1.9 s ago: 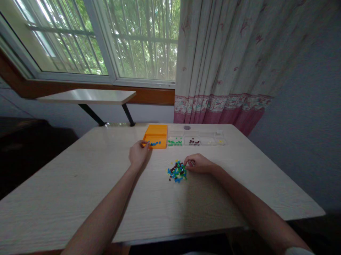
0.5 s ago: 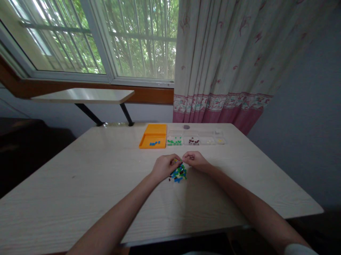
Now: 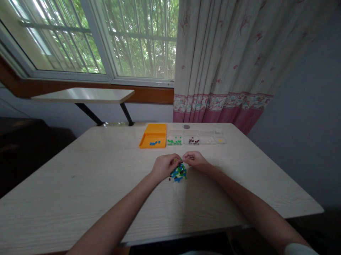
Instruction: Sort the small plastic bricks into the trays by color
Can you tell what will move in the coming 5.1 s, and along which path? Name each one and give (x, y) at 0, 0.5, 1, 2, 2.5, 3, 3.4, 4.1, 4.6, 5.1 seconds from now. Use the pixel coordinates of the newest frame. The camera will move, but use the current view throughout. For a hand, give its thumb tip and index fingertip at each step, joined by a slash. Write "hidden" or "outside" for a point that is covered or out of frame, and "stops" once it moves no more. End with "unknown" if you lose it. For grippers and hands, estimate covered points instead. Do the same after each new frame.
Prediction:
small green brick: (180, 163) (172, 147) (172, 148) (174, 142) hidden hidden hidden hidden hidden hidden
small white brick: hidden hidden hidden hidden (182, 156) (182, 157) (181, 155) (189, 148) stops
left hand: (179, 161)/(180, 160) (170, 150)/(170, 149) (171, 151)/(171, 149) (174, 144)/(173, 144) (181, 159)/(181, 156) (180, 160)/(181, 158) (179, 158)/(180, 157) (174, 156)/(175, 156) stops
right hand: (182, 159)/(182, 162) (185, 166)/(185, 165) (184, 167)/(184, 166) (184, 162)/(183, 162) (185, 155)/(183, 157) (183, 156)/(182, 158) (184, 159)/(182, 157) (191, 150)/(189, 149) stops

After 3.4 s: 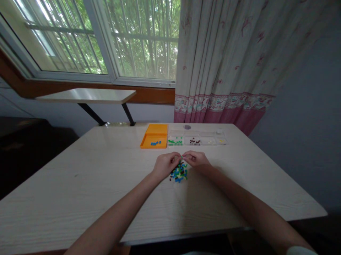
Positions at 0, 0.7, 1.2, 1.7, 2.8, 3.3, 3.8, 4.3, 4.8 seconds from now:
small white brick: (182, 156) (190, 148) (191, 147) (191, 147) hidden hidden hidden hidden hidden
small green brick: hidden hidden hidden hidden hidden hidden (182, 161) (181, 160) (191, 146)
left hand: (179, 159)/(180, 158) (175, 156)/(176, 156) (172, 157)/(174, 157) (172, 157)/(174, 156) (172, 157)/(173, 156) (173, 157)/(174, 157) (180, 163)/(180, 161) (178, 161)/(179, 159) (174, 156)/(175, 156)
right hand: (184, 159)/(183, 157) (192, 151)/(190, 149) (193, 149)/(192, 147) (193, 149)/(191, 148) (187, 154)/(185, 155) (189, 165)/(186, 165) (184, 160)/(183, 162) (184, 161)/(183, 159) (194, 148)/(193, 147)

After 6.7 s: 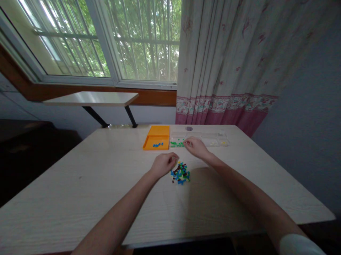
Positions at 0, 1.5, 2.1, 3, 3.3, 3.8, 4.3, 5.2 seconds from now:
small dark red brick: hidden (183, 161) (184, 160) (192, 149) (201, 141) hidden hidden hidden
left hand: (175, 159)/(177, 158) (181, 164)/(182, 162) (181, 161)/(182, 161) (174, 158)/(175, 158) (174, 157)/(174, 158) (171, 163)/(175, 162) (178, 161)/(179, 162) (182, 162)/(182, 163)
right hand: (185, 144)/(183, 144) (186, 162)/(184, 161) (187, 161)/(185, 160) (195, 151)/(193, 150) (202, 141)/(202, 141) (195, 151)/(193, 150) (187, 161)/(184, 161) (185, 163)/(184, 163)

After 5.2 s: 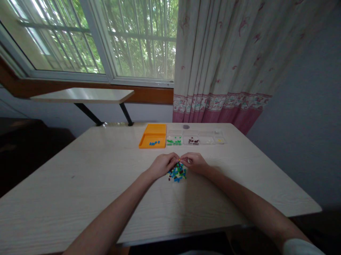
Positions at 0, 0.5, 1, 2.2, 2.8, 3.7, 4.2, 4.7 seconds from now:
small yellow brick: (180, 160) (190, 147) (192, 145) hidden hidden hidden hidden hidden
left hand: (178, 160)/(179, 161) (170, 157)/(172, 156) (171, 160)/(175, 159) (171, 163)/(177, 162) (171, 162)/(177, 162) (180, 158)/(179, 160) stops
right hand: (182, 161)/(180, 161) (192, 149)/(190, 148) (195, 147)/(193, 146) (183, 160)/(179, 157) (182, 161)/(180, 161) (182, 159)/(180, 158) stops

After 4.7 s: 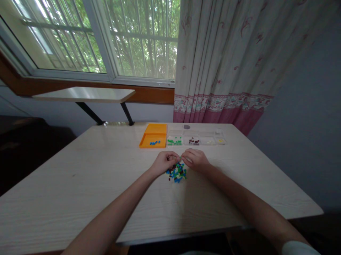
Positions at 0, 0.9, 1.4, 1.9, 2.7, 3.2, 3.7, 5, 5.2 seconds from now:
small white brick: (181, 157) (198, 144) (181, 137) hidden hidden hidden hidden hidden hidden
small green brick: hidden hidden hidden hidden (179, 159) (179, 157) (180, 158) (170, 144) (171, 138)
left hand: (179, 159)/(179, 160) (174, 157)/(175, 159) (174, 158)/(175, 159) (174, 159)/(175, 160) (179, 161)/(179, 163) (178, 160)/(179, 160) (179, 162)/(180, 161) (169, 144)/(168, 144) (172, 139)/(170, 140)
right hand: (184, 158)/(182, 158) (200, 145)/(199, 144) (183, 138)/(182, 138) (185, 158)/(184, 159) (182, 161)/(180, 160) (181, 160)/(179, 157) (181, 161)/(179, 158) (185, 163)/(184, 163) (185, 163)/(183, 162)

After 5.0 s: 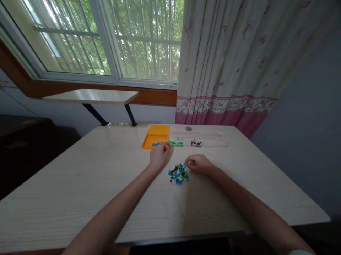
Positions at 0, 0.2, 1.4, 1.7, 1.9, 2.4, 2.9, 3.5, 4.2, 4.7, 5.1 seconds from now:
small blue brick: hidden (184, 164) (183, 158) (184, 158) (180, 151) (173, 142) (160, 136) (161, 143) stops
left hand: (171, 146)/(170, 146) (174, 141)/(172, 141) (182, 160)/(182, 159) (183, 160)/(183, 159) (178, 152)/(178, 151) (171, 145)/(171, 143) (160, 138)/(159, 137) (172, 151)/(171, 152) (177, 169)/(179, 167) (176, 167)/(179, 168) (177, 164)/(180, 165)

